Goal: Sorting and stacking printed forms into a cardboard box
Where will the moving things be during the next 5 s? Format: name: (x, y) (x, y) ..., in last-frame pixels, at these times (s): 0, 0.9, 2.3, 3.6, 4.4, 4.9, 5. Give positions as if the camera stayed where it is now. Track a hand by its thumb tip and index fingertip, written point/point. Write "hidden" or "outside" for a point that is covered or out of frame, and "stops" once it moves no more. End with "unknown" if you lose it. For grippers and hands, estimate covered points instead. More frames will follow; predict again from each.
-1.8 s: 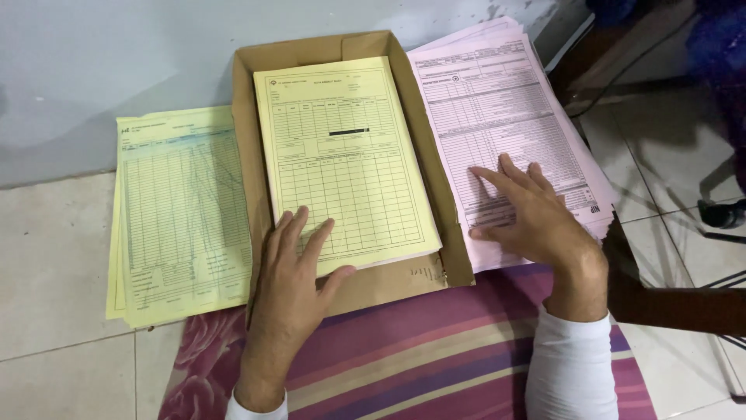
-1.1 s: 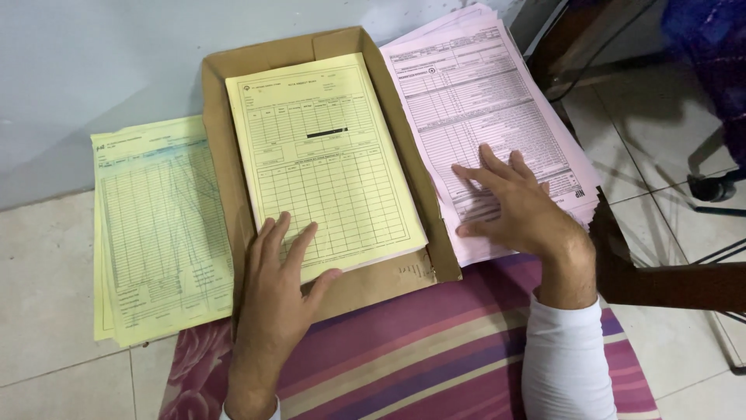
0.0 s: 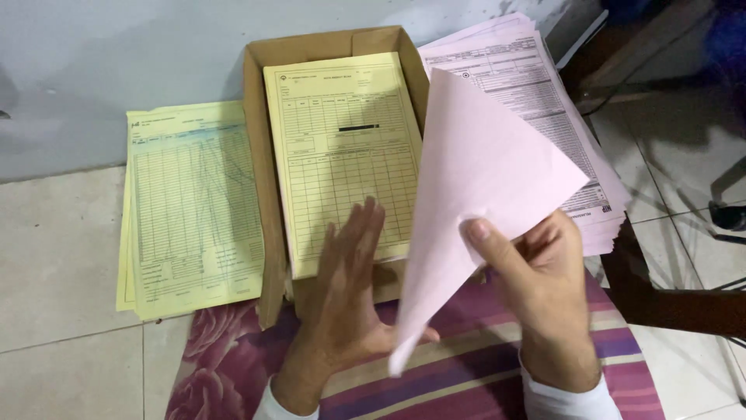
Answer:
pink checklist form: (478, 187) (340, 178) (346, 158) (347, 157) (345, 159) stops
left hand: (440, 341)/(374, 218) (329, 250)/(220, 193) (352, 267)/(326, 218) (350, 272)/(333, 221) (350, 273)/(332, 220) (256, 242)/(228, 201) (224, 244)/(183, 211)
right hand: (465, 230)/(490, 276) (401, 248)/(396, 196) (413, 263)/(398, 202) (408, 245)/(398, 199) (406, 220)/(400, 192) (416, 228)/(409, 191) (429, 213)/(423, 185)

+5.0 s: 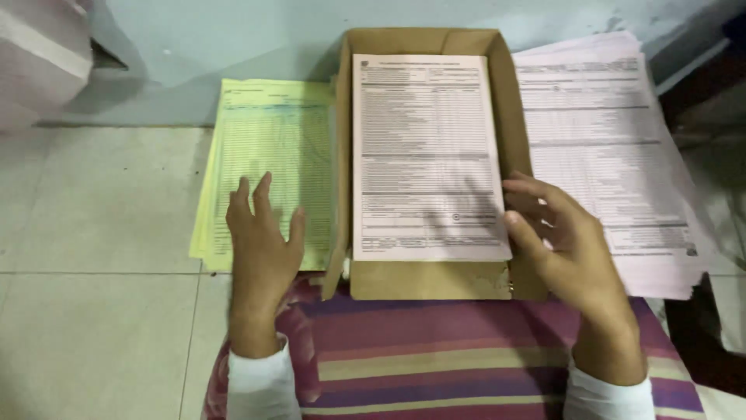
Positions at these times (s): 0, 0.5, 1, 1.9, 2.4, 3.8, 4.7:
yellow form with blue smudges: (274, 173) (274, 173) (243, 166) (368, 191) (400, 186) (422, 162) (422, 164)
left hand: (298, 211)/(268, 174) (294, 260)/(283, 196) (194, 249)/(211, 205) (412, 267)/(440, 235) (420, 277)/(443, 243) (398, 269)/(404, 233) (398, 266)/(396, 227)
right hand: (508, 218)/(505, 189) (513, 208)/(510, 189) (508, 205)/(507, 189) (483, 275)/(510, 181) (461, 302)/(450, 236) (462, 272)/(458, 217) (533, 253)/(564, 185)

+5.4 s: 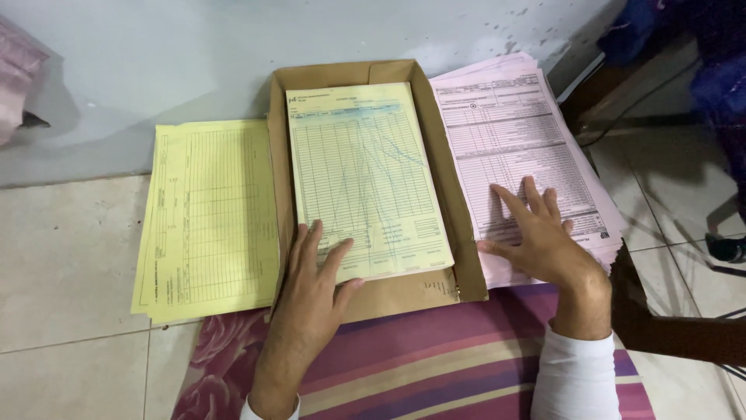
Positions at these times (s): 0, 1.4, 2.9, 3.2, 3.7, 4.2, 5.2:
pink checklist form: (519, 161) (505, 210) (371, 228) (390, 211) (364, 202) (371, 186) (367, 175)
left hand: (360, 281)/(349, 240) (374, 277)/(352, 236) (285, 242)/(231, 195) (403, 350)/(352, 229) (380, 311)/(357, 229) (386, 291)/(360, 216) (378, 277)/(348, 231)
right hand: (483, 248)/(495, 184) (503, 268)/(518, 283) (453, 224)/(447, 195) (462, 210)/(454, 182) (430, 227)/(432, 186) (416, 253)/(417, 201) (426, 277)/(416, 195)

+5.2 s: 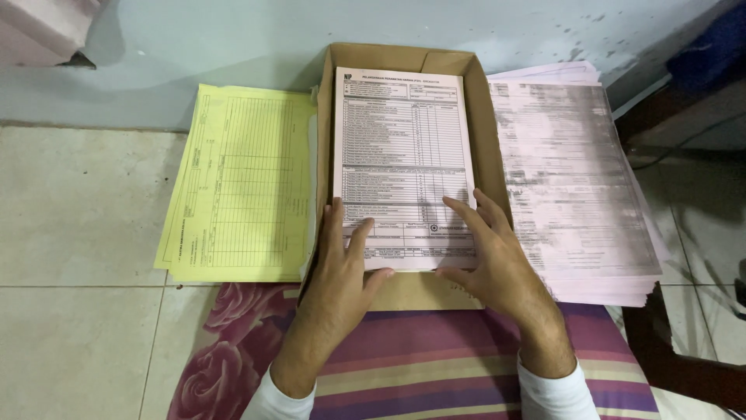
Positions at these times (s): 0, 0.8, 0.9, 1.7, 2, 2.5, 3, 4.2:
pink checklist form: (403, 167) (390, 181) (390, 181) (390, 181) (390, 181) (390, 181) hidden hidden
yellow landscape table form: (242, 184) (238, 189) (240, 189) (210, 144) (380, 177) (404, 183) (402, 174) (405, 86)
pink form with black smudges: (569, 181) (569, 181) (569, 181) (569, 181) (569, 181) (569, 181) (569, 181) (559, 165)
left hand: (393, 271)/(370, 220) (293, 275)/(263, 212) (269, 281)/(262, 213) (209, 200)/(208, 184) (401, 261)/(419, 237) (410, 298)/(399, 230) (394, 282)/(368, 224) (364, 278)/(357, 233)
right hand: (441, 278)/(444, 194) (440, 261)/(456, 193) (443, 250)/(460, 188) (470, 228)/(478, 185) (464, 250)/(515, 176) (470, 256)/(465, 248) (454, 291)/(451, 235) (587, 223)/(594, 199)

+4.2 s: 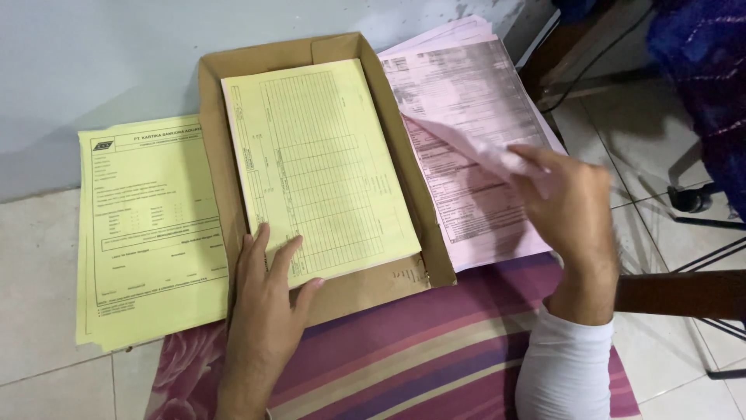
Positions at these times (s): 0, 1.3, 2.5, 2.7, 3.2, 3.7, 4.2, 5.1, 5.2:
pink form with black smudges: (472, 123) (334, 187) (340, 186) (341, 182) (327, 161) (337, 162) stops
yellow form with black logo: (157, 231) (157, 231) (157, 231) (157, 231) (157, 231) (157, 231) (177, 212) (151, 216) (150, 220)
left hand: (319, 280)/(299, 238) (325, 259)/(268, 207) (355, 295)/(314, 214) (354, 294)/(316, 222) (334, 265)/(305, 204) (229, 245)/(203, 215) (254, 273)/(216, 218) (212, 274)/(207, 273) (217, 275)/(210, 281)
right hand: (513, 171)/(513, 147) (340, 276)/(307, 257) (406, 290)/(376, 198) (407, 282)/(382, 197) (393, 255)/(370, 177) (406, 250)/(388, 187) (405, 246)/(391, 195) (399, 240)/(389, 196) (401, 239)/(390, 194)

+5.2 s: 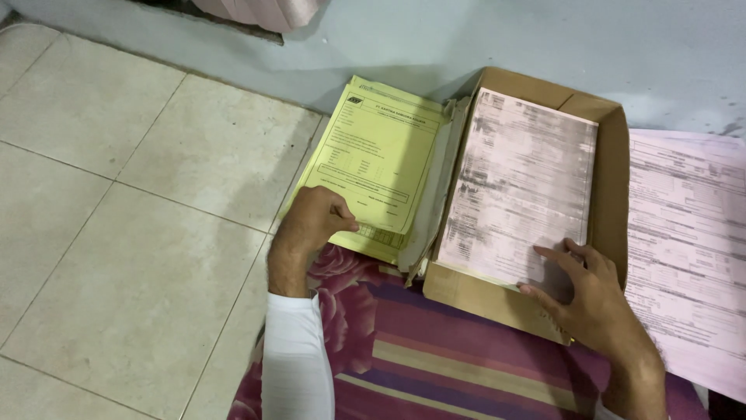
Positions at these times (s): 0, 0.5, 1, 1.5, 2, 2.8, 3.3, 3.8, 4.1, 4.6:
yellow form with black logo: (371, 163) (367, 171) (363, 175) (361, 183) (384, 165) (508, 206) (508, 208) (510, 200) stops
left hand: (361, 227)/(355, 229) (371, 228)/(366, 230) (362, 239)/(328, 248) (364, 232)/(363, 246) (383, 196)/(389, 175) (488, 319)/(491, 248) (462, 305)/(462, 242) (468, 294)/(467, 236) (465, 293)/(464, 241) (467, 291)/(459, 239)
right hand: (526, 295)/(537, 250) (530, 299)/(540, 256) (531, 297)/(539, 257) (533, 297)/(541, 259) (527, 293)/(536, 261) (565, 311)/(556, 290) (527, 340)/(535, 281) (531, 323)/(540, 273) (539, 309)/(546, 274) (607, 333)/(655, 268)

